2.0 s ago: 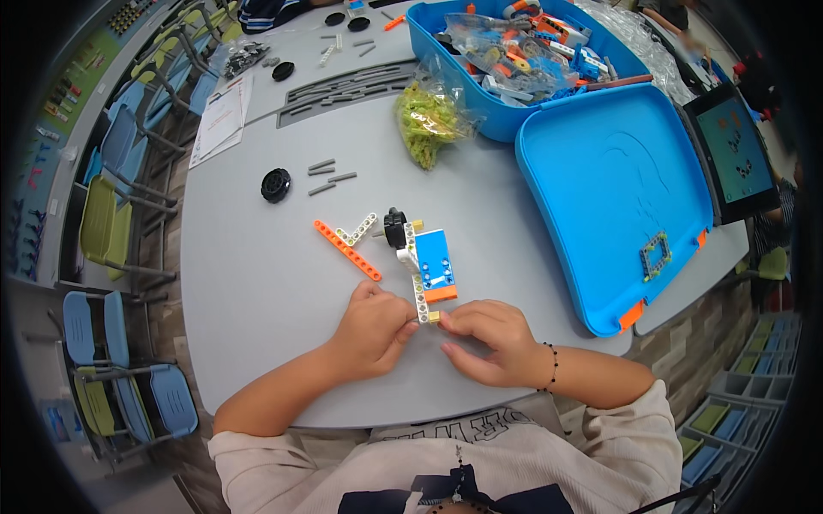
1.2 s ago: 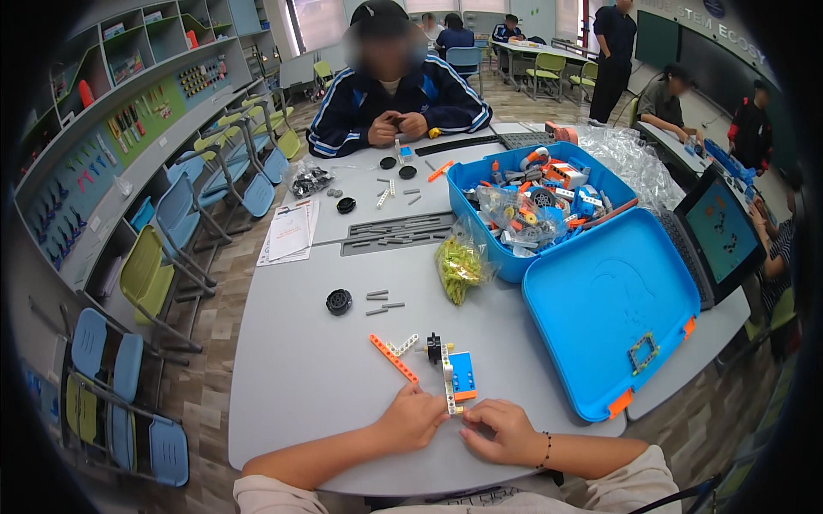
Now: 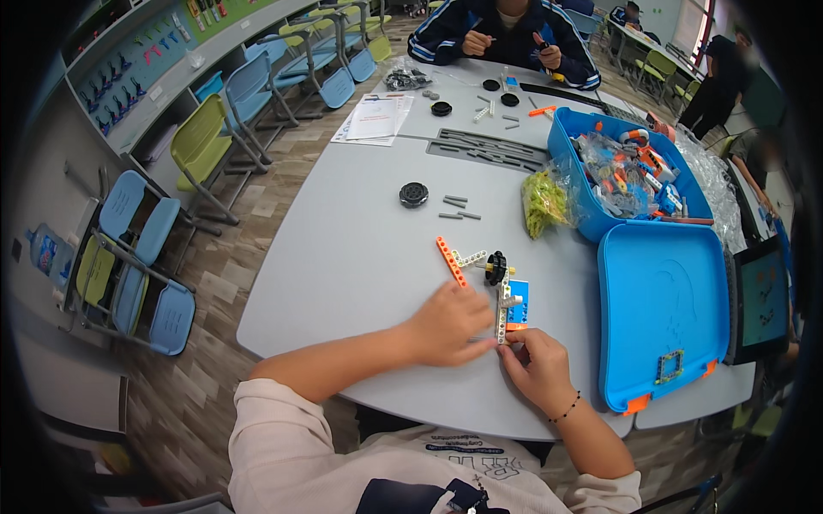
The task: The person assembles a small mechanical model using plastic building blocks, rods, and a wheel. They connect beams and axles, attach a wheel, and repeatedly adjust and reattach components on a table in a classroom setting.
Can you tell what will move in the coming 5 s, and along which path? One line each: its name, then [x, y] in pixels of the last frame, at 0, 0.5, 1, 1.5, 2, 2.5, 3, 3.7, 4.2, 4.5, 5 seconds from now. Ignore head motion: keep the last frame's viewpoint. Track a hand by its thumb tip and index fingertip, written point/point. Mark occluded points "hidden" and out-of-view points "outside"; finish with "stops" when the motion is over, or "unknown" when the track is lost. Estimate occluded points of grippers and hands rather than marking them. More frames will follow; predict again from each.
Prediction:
black plastic wheel: [413, 195] [413, 197] [440, 276] [466, 331] [458, 335] [457, 338] [461, 335] [510, 340] stops
left hand: [487, 333]/[485, 320] [413, 211]/[415, 176] [440, 295]/[445, 255] [458, 355]/[470, 313] [446, 358]/[462, 319] [446, 361]/[460, 320] [452, 357]/[467, 318] [501, 359]/[516, 321] stops
right hand: [504, 350]/[513, 341] [501, 349]/[504, 335] [503, 351]/[495, 338] [503, 350]/[503, 336] [501, 346]/[508, 339] [498, 347]/[505, 342] [496, 346]/[504, 342] [531, 321]/[540, 322] stops

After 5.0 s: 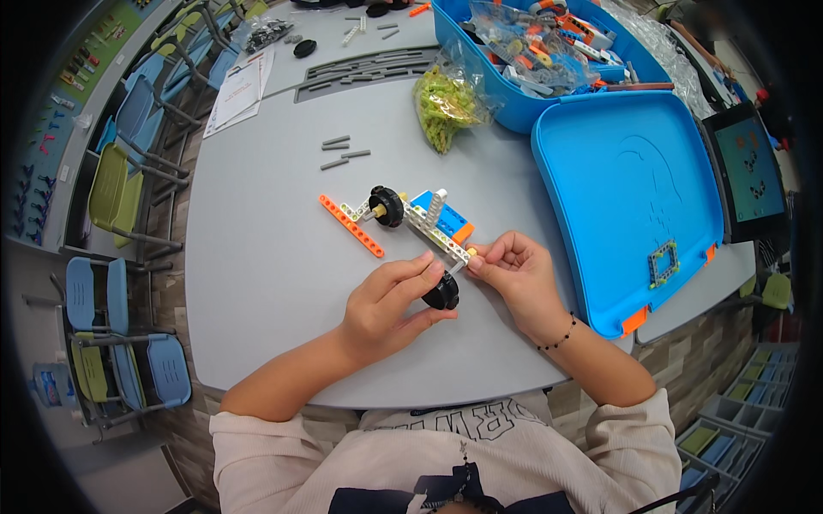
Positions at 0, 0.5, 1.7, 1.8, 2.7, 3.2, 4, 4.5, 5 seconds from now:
block model with blue motor, white beams and wheel: [432, 220] [464, 216] [458, 214] [459, 213] [463, 211] [464, 211] [475, 218] stops
black plastic wheel: [441, 290] [408, 257] [425, 274] [431, 276] [417, 255] [415, 257] [407, 251] [404, 252] [403, 257]
left hand: [447, 312]/[442, 268] [410, 282]/[404, 226] [424, 303]/[426, 255] [428, 302]/[429, 255] [417, 291]/[413, 229] [418, 294]/[413, 234] [403, 279]/[403, 226] [401, 285]/[400, 226] [402, 289]/[400, 238]
right hand: [472, 259]/[487, 261] [467, 271]/[474, 260] [473, 263]/[482, 256] [475, 261]/[486, 252] [477, 262]/[489, 254] [474, 266]/[490, 256] [468, 279]/[482, 274] stops

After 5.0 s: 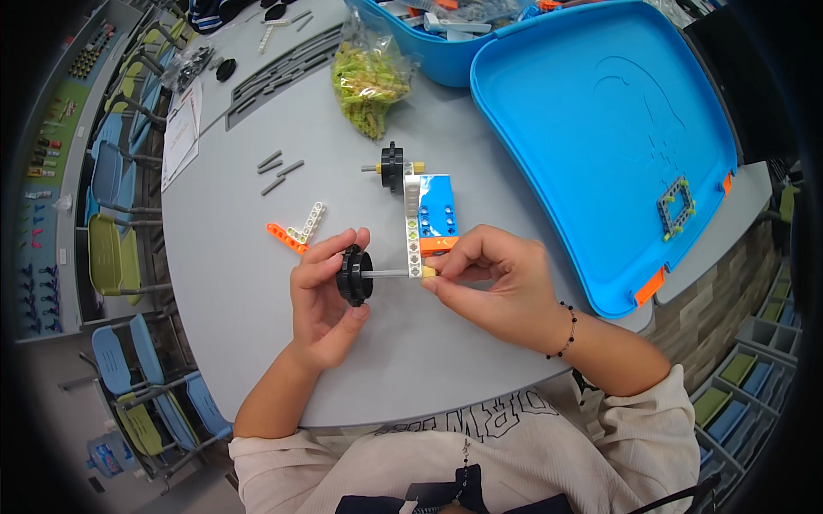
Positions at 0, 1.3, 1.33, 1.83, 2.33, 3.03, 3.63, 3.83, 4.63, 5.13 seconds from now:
block model with blue motor, white beams and wheel: [424, 211] [380, 227] [379, 227] [381, 223] [379, 226] [380, 230] [371, 271] [374, 266] [391, 258] [390, 257]
black plastic wheel: [355, 275] [397, 301] [396, 301] [381, 297] [392, 309] [403, 314] [409, 368] [407, 369] [406, 364] [408, 357]
left hand: [366, 306]/[342, 259] [404, 319]/[387, 291] [404, 320]/[386, 290] [393, 334]/[368, 261] [415, 338]/[372, 282] [422, 343]/[385, 297] [384, 375]/[376, 350] [386, 378]/[375, 349] [388, 383]/[384, 343] [394, 376]/[385, 333]
right hand: [433, 282]/[450, 275] [436, 261]/[444, 239] [436, 260]/[445, 239] [437, 257]/[451, 240] [433, 260]/[450, 243] [436, 265]/[452, 245] [440, 308]/[457, 290] [444, 313]/[461, 299] [445, 328]/[462, 318] [447, 317]/[468, 307]

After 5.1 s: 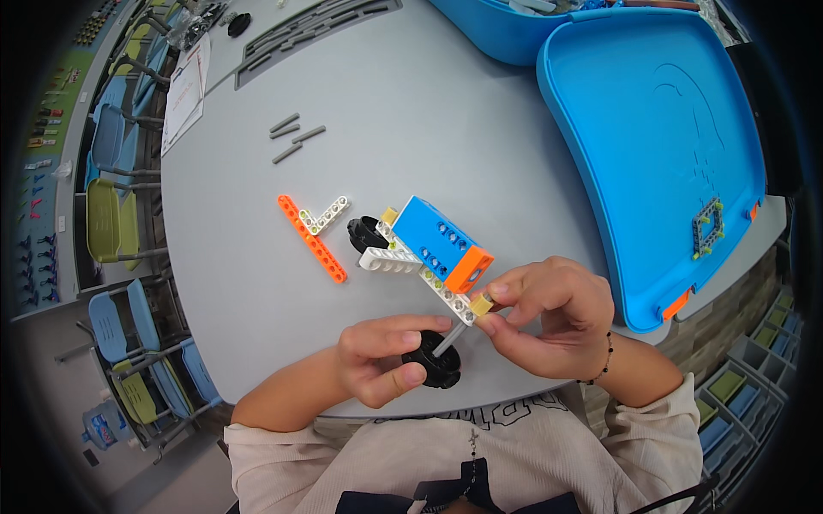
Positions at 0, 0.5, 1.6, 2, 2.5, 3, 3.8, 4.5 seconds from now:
block model with blue motor, white beams and wheel: [426, 249] [377, 198] [377, 198] [377, 198] [358, 161] [371, 183] [425, 193] [426, 197]
black plastic wheel: [433, 359] [439, 318] [455, 309] [444, 314] [445, 325] stops
orange beam joined to white angled beam: [312, 235] [312, 235] [312, 235] [312, 235] [309, 238] [311, 239] [300, 217] [297, 214]
left hand: [416, 377]/[416, 338] [451, 331]/[434, 317] [456, 335]/[463, 286] [423, 317]/[419, 284] [321, 251]/[320, 242] [327, 252]/[323, 240] [389, 242]/[375, 193] [388, 230]/[376, 201]
right hand: [483, 321]/[510, 315] [498, 296]/[509, 283] [540, 335]/[535, 302] [497, 294]/[468, 260] [380, 224]/[366, 211] [375, 207]/[366, 189] [378, 58]/[377, 16] outside

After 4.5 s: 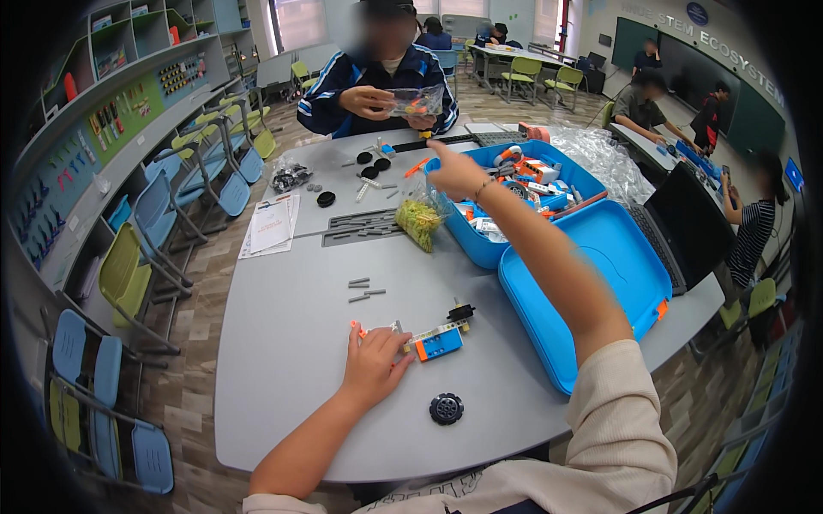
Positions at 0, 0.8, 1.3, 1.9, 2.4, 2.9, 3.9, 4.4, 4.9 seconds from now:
block model with blue motor, white beams and wheel: [436, 339] [422, 338] [409, 343] [409, 353] [409, 354] [409, 354] [417, 353] stops
black plastic wheel: [446, 409] [445, 411] [447, 411] [457, 326] [469, 305] stops
clear bag of yellow-green pins: [418, 218] [418, 218] [418, 218] [418, 218] [418, 218] [421, 220] [423, 237] stops
left hand: [409, 358]/[407, 338] [400, 353]/[397, 331] [384, 347]/[381, 323] [382, 358]/[385, 337] [381, 360]/[381, 336] [381, 360]/[381, 338] [421, 267]/[420, 242] [427, 264]/[422, 243] [427, 263]/[421, 245]
right hand: [432, 180]/[431, 148] [449, 418]/[433, 402] [449, 426]/[432, 405] [459, 332]/[445, 314] [454, 268]/[448, 258] [439, 192]/[431, 202] [451, 236]/[437, 233] [453, 238]/[445, 234] [449, 243]/[442, 241]

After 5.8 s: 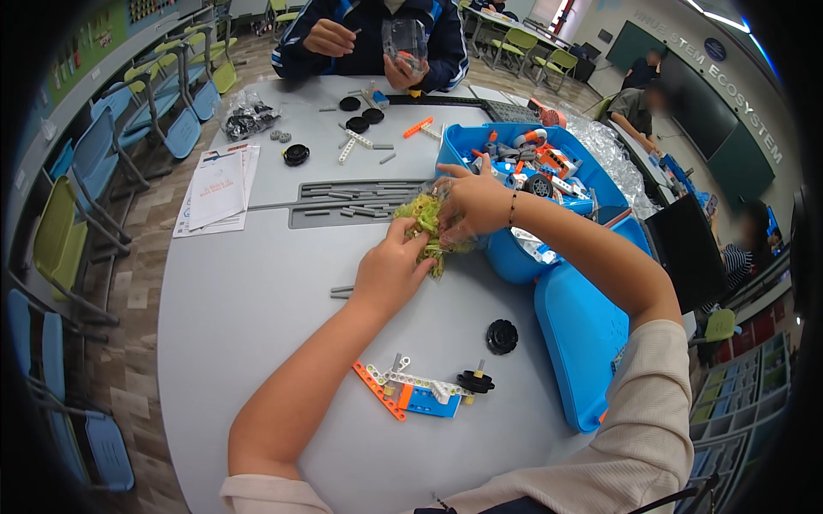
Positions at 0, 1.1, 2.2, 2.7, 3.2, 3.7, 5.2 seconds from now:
clear bag of yellow-green pins: [431, 224] [443, 226] [478, 231] stops
small yellow-green pin: hidden [495, 104] [505, 104] [510, 103] [515, 103] hidden hidden
right hand: [451, 243]/[447, 232] [502, 108]/[490, 104] [513, 109]/[500, 106] [521, 106]/[508, 103] stops

